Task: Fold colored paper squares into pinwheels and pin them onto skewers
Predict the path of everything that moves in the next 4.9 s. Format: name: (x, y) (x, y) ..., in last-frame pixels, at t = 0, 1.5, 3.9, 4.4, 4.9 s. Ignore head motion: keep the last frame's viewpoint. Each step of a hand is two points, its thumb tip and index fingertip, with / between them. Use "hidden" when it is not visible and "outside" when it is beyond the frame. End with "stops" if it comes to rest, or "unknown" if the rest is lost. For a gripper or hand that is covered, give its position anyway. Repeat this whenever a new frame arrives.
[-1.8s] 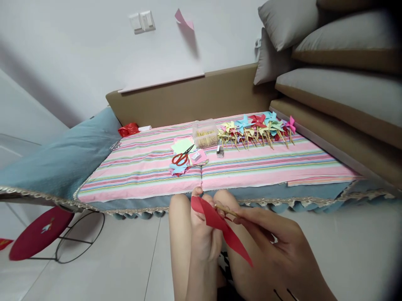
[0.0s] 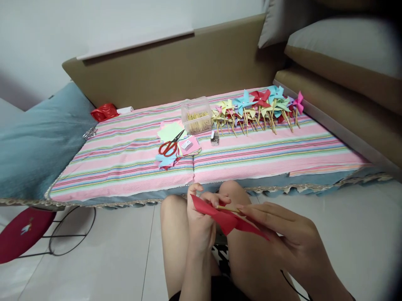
red paper pinwheel on skewer: (225, 219) (211, 180) (287, 103) stops
left hand: (218, 205)/(202, 193) (206, 179)/(185, 178) (196, 194)/(200, 176) (180, 192)/(190, 184) (180, 169)/(183, 162)
right hand: (256, 220)/(239, 209) (236, 222)/(233, 225) unknown

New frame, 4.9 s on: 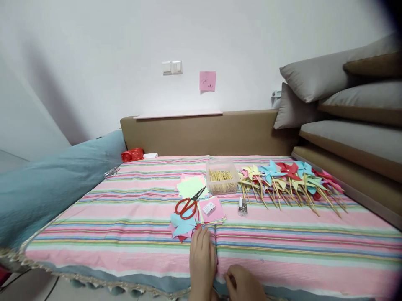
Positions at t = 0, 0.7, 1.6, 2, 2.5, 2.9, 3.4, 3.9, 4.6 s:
pink paper square: (212, 210) (212, 210) (213, 204) (233, 205) (240, 216) (280, 289) outside outside outside
small white labeled box: (209, 207) (210, 209) (195, 205) (210, 206) (216, 208) stops
left hand: (207, 243)/(211, 232) (209, 215)/(204, 209) (196, 208)/(193, 207) (209, 211)/(204, 205) (203, 218)/(206, 217) (244, 293)/(265, 274) outside outside outside
right hand: (232, 274)/(229, 284) (218, 220)/(214, 215) (219, 210)/(216, 210) (240, 203)/(239, 206) (253, 218)/(253, 218) outside outside outside outside

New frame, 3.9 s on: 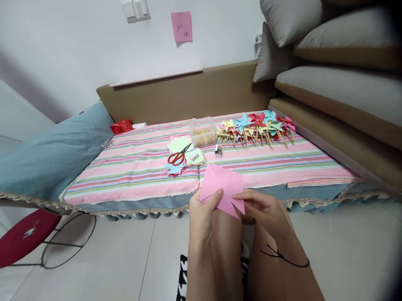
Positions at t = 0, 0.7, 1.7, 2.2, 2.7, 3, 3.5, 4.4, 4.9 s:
pink paper square: (223, 190) (224, 191) (223, 191) (224, 196) (225, 213) (226, 209) (227, 210) (225, 209) (225, 197)
left hand: (222, 190)/(219, 188) (221, 190)/(220, 187) (222, 189)/(211, 184) (213, 185)/(210, 185) (219, 195)/(216, 188) (220, 195)/(224, 197) (227, 202)/(225, 196) (224, 200)/(222, 199) (205, 185)/(202, 182)
right hand: (240, 202)/(234, 197) (232, 191)/(234, 190) (226, 189)/(238, 175) (229, 193)/(241, 176) (226, 208)/(229, 185) (228, 203)/(232, 182) (228, 203)/(232, 182) (226, 203)/(230, 181) (230, 192)/(240, 177)

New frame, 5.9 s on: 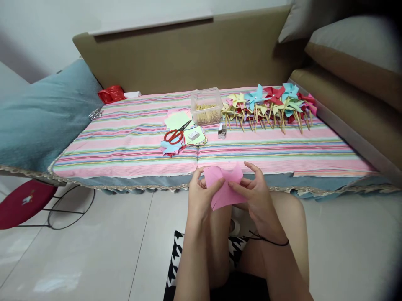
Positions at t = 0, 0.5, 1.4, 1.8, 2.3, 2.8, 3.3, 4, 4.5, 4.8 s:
pink paper square: (225, 185) (229, 182) (231, 181) (231, 184) (230, 185) (230, 186) (227, 184) (219, 182) (213, 176) (213, 176)
left hand: (225, 178)/(214, 170) (218, 176)/(207, 171) (230, 183)/(215, 174) (230, 182)/(218, 177) (231, 182)/(211, 172) (229, 182)/(210, 172) (227, 181)/(208, 173) (216, 178)/(198, 170) (209, 173)/(190, 170) (207, 172)/(189, 171)
right hand: (232, 181)/(245, 163) (235, 177)/(250, 162) (235, 179)/(250, 162) (234, 181)/(247, 163) (233, 182)/(246, 163) (233, 183)/(245, 164) (231, 182)/(244, 163) (250, 174)/(256, 155) (223, 191)/(222, 190) (228, 188)/(220, 186)

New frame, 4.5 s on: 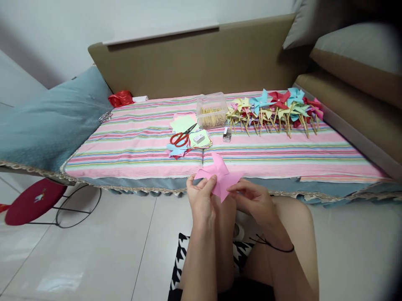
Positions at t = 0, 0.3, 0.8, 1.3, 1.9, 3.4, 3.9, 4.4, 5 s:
pink paper square: (219, 177) (219, 178) (221, 174) (226, 174) (227, 173) (234, 193) (234, 190) (211, 163) (211, 162)
left hand: (216, 175)/(196, 171) (214, 174)/(195, 172) (220, 175)/(197, 174) (225, 176)/(203, 175) (227, 176)/(205, 175) (232, 195)/(212, 173) (233, 191)/(213, 174) (209, 160)/(193, 158) (208, 158)/(195, 159)
right hand: (230, 192)/(228, 191) (234, 190)/(227, 188) (231, 182)/(231, 183) (231, 177)/(233, 178) (231, 177)/(233, 178) (238, 194)/(250, 173) (235, 194)/(247, 171) (239, 140)/(239, 140) (227, 134)/(225, 137)

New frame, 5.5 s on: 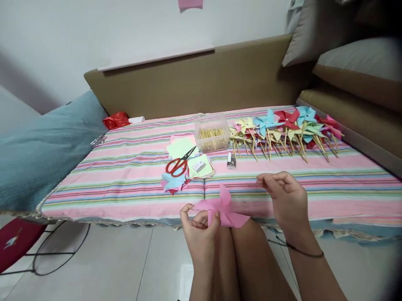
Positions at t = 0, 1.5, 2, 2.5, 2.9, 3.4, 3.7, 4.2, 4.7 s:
pink paper square: (222, 211) (255, 264) (256, 267) (255, 268) (260, 272) (264, 278) (264, 280) (267, 291) (263, 268)
left hand: (217, 209)/(195, 208) (261, 277)/(216, 255) (264, 281)/(220, 265) (266, 283)/(221, 261) (267, 286)/(221, 263) (268, 286)/(225, 256) (269, 289)/(222, 252) (267, 286)/(225, 254) (263, 277)/(223, 246)
right hand: (266, 176)/(270, 181) (271, 277)/(276, 291) (267, 275)/(271, 285) (271, 280)/(275, 288) (274, 293)/(301, 272) outside/(301, 251) outside/(299, 249) (275, 288)/(300, 250) (280, 287)/(294, 231)

